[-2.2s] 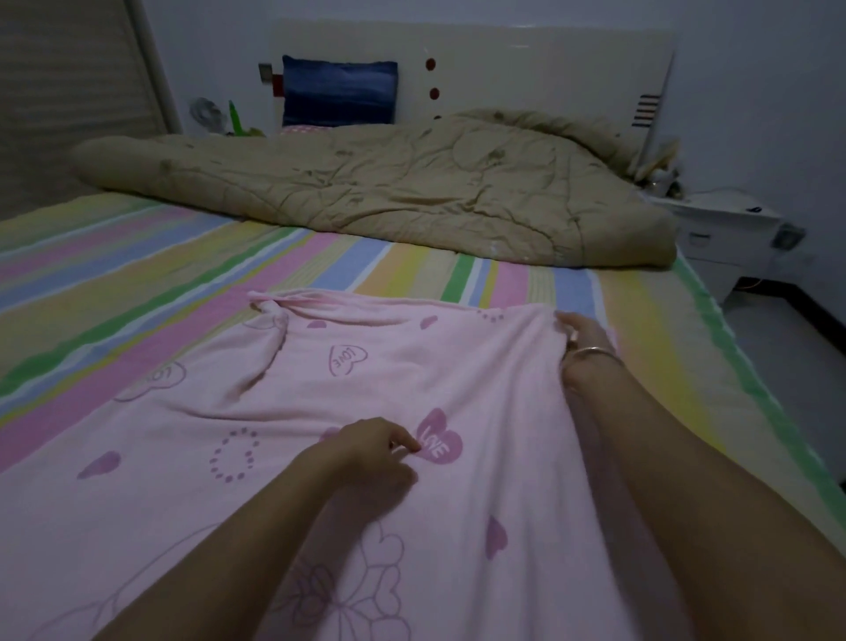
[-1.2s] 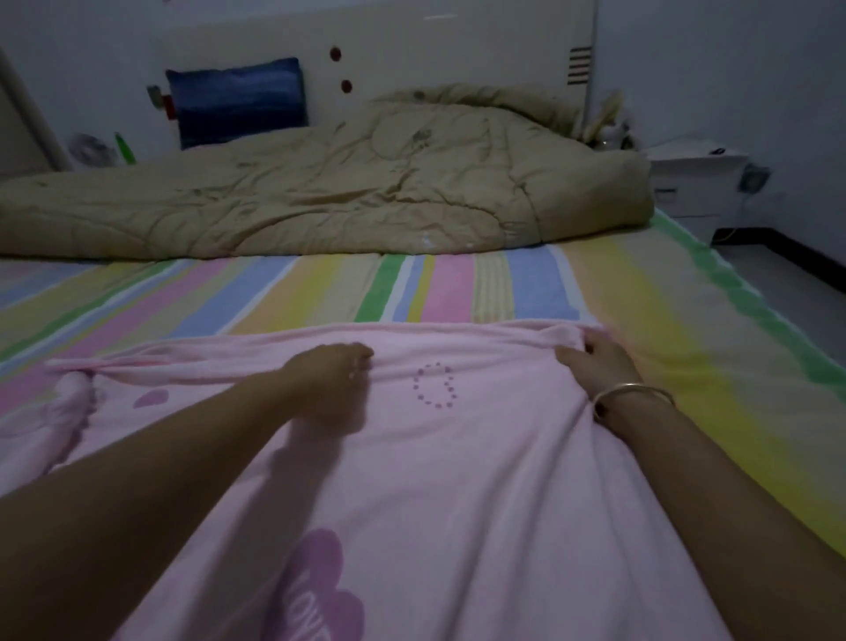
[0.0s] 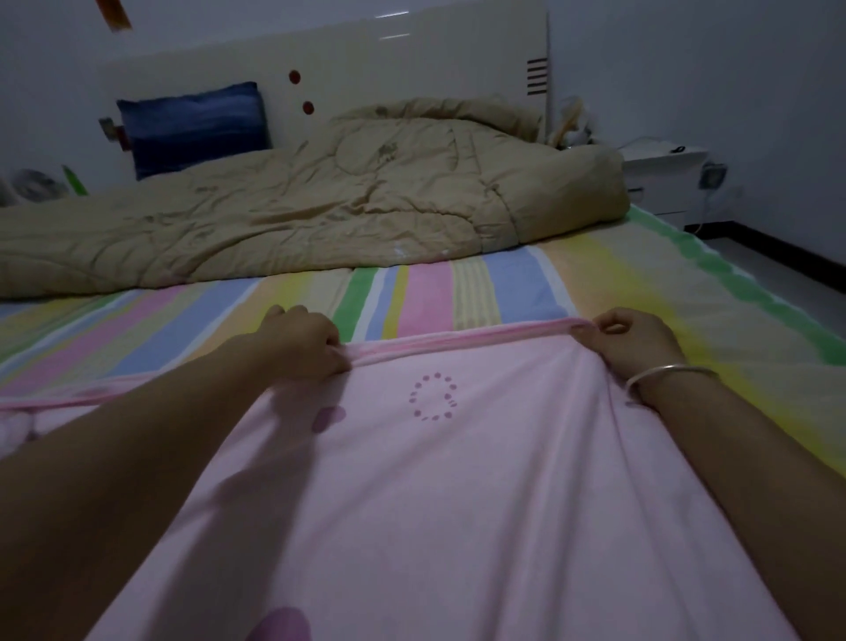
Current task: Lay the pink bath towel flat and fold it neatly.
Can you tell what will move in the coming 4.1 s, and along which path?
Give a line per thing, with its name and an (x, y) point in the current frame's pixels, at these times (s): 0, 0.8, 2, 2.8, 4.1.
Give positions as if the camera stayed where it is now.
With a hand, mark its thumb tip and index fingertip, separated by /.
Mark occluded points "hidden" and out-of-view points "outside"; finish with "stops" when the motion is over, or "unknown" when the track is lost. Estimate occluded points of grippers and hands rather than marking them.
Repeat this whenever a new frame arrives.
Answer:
pink bath towel: (370, 542) (352, 559) outside hidden hidden
left hand: (349, 347)/(334, 350) (512, 453)/(488, 402) unknown
right hand: (571, 326)/(587, 333) (566, 327)/(583, 337) (720, 518)/(726, 526) unknown

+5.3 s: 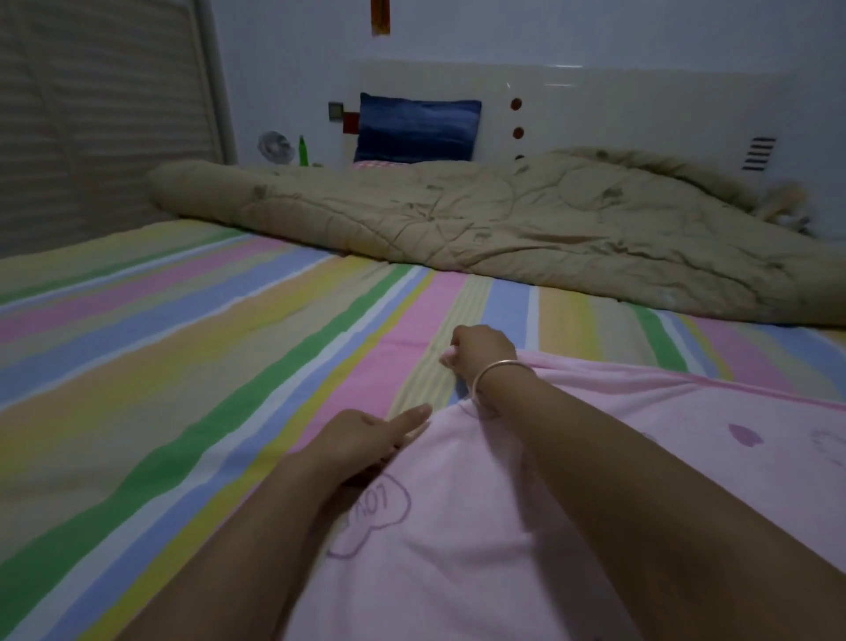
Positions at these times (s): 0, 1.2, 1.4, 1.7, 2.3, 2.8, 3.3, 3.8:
pink bath towel: (582, 522) (474, 464) (486, 473) (483, 469) (516, 467) (561, 488) outside outside
left hand: (434, 406)/(408, 451) (412, 393)/(390, 422) (412, 393)/(394, 421) (409, 393)/(385, 420) (402, 389)/(387, 418) (404, 397)/(391, 421) outside outside

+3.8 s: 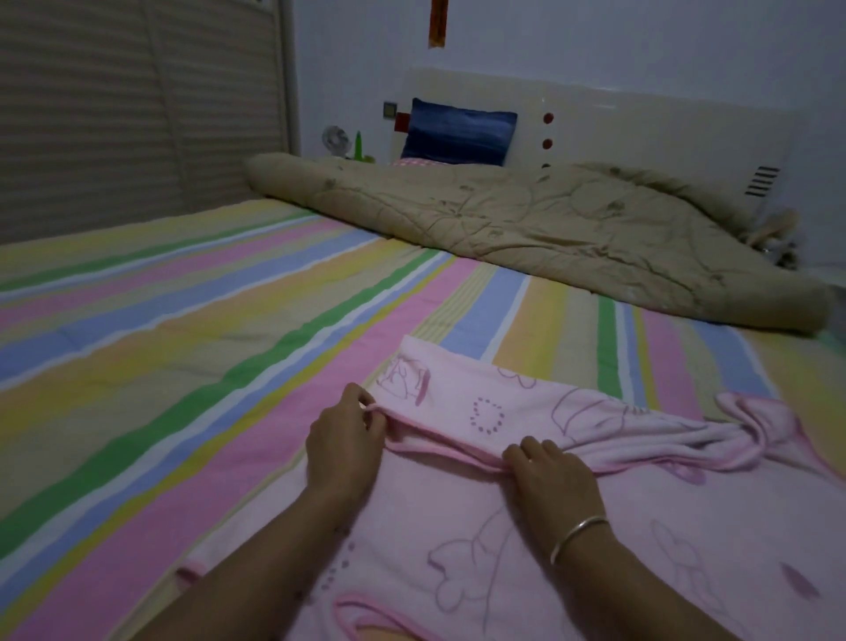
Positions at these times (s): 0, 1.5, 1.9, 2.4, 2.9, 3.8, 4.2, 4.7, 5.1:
pink bath towel: (568, 502) (575, 517) (596, 556) outside outside outside outside outside outside
left hand: (372, 414)/(370, 405) (332, 454)/(360, 448) (325, 453)/(348, 434) (214, 539)/(233, 513) (192, 588)/(209, 553) outside outside outside outside
right hand: (521, 501)/(521, 480) (642, 464)/(642, 468) (687, 526)/(695, 524) outside outside outside outside outside outside

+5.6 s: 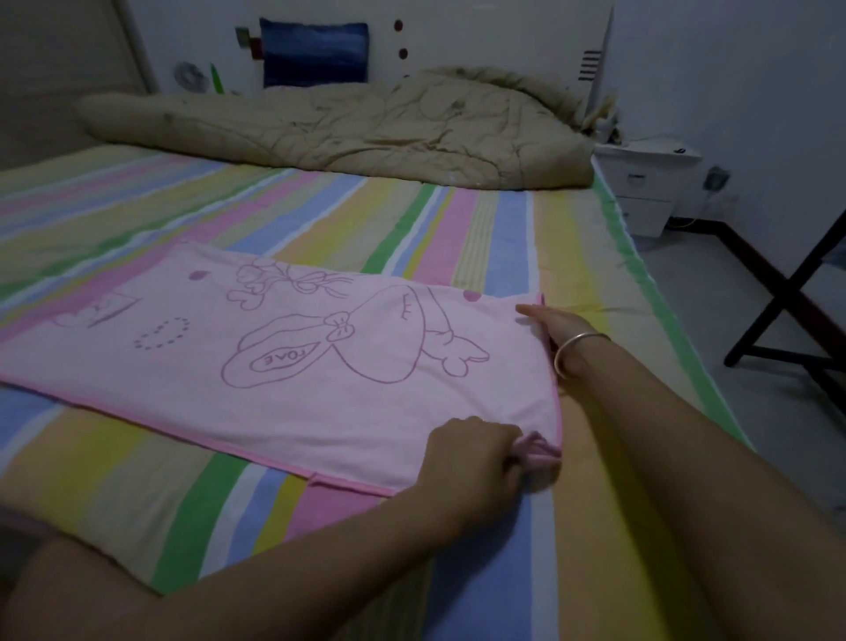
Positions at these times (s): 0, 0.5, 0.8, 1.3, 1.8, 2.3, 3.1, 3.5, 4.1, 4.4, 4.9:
pink bath towel: (297, 354) (267, 345) (257, 363) (271, 363) (256, 370) (278, 371) (256, 367) (291, 334) (298, 368) stops
left hand: (521, 451)/(507, 451) (280, 387)/(286, 385) (220, 407)/(223, 411) (252, 358)/(234, 375) (198, 352)/(189, 367) (57, 352)/outside (55, 313)/(27, 314) (207, 280)/(196, 267) (217, 304)/(209, 281) (257, 369)/(246, 338) (204, 394)/(186, 392)
right hand: (519, 315)/(518, 315) (404, 216)/(388, 239) (324, 253)/(326, 271) (343, 265)/(358, 263) (310, 254)/(319, 256) (219, 300)/(233, 278) (192, 251)/(203, 245) (334, 208)/(330, 205) (353, 254)/(346, 243) (317, 283)/(329, 261) (334, 291)/(345, 269)

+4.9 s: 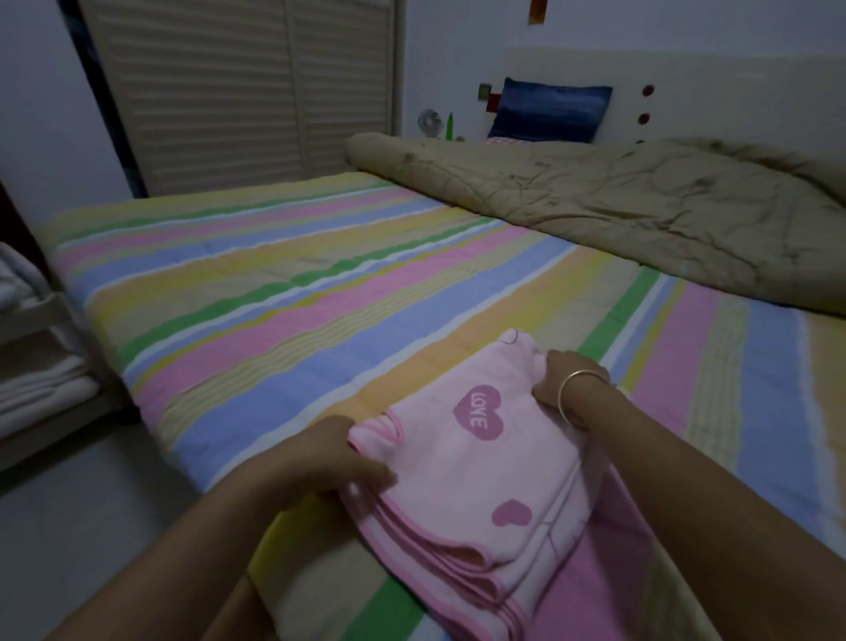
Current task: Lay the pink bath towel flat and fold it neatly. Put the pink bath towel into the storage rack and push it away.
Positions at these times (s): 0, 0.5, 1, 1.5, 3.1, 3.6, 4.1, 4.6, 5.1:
pink bath towel: (478, 469) (367, 404) (280, 395) (26, 409) outside stops
wheeled storage rack with white towels: (46, 359) (46, 359) (46, 359) (46, 359) outside outside outside outside outside
left hand: (398, 480)/(378, 460) (267, 388)/(232, 423) (146, 398)/(146, 399) outside outside outside outside outside outside
right hand: (536, 385)/(551, 361) (465, 382)/(499, 392) (338, 349)/(355, 333) outside (21, 247)/(10, 259) outside outside outside outside

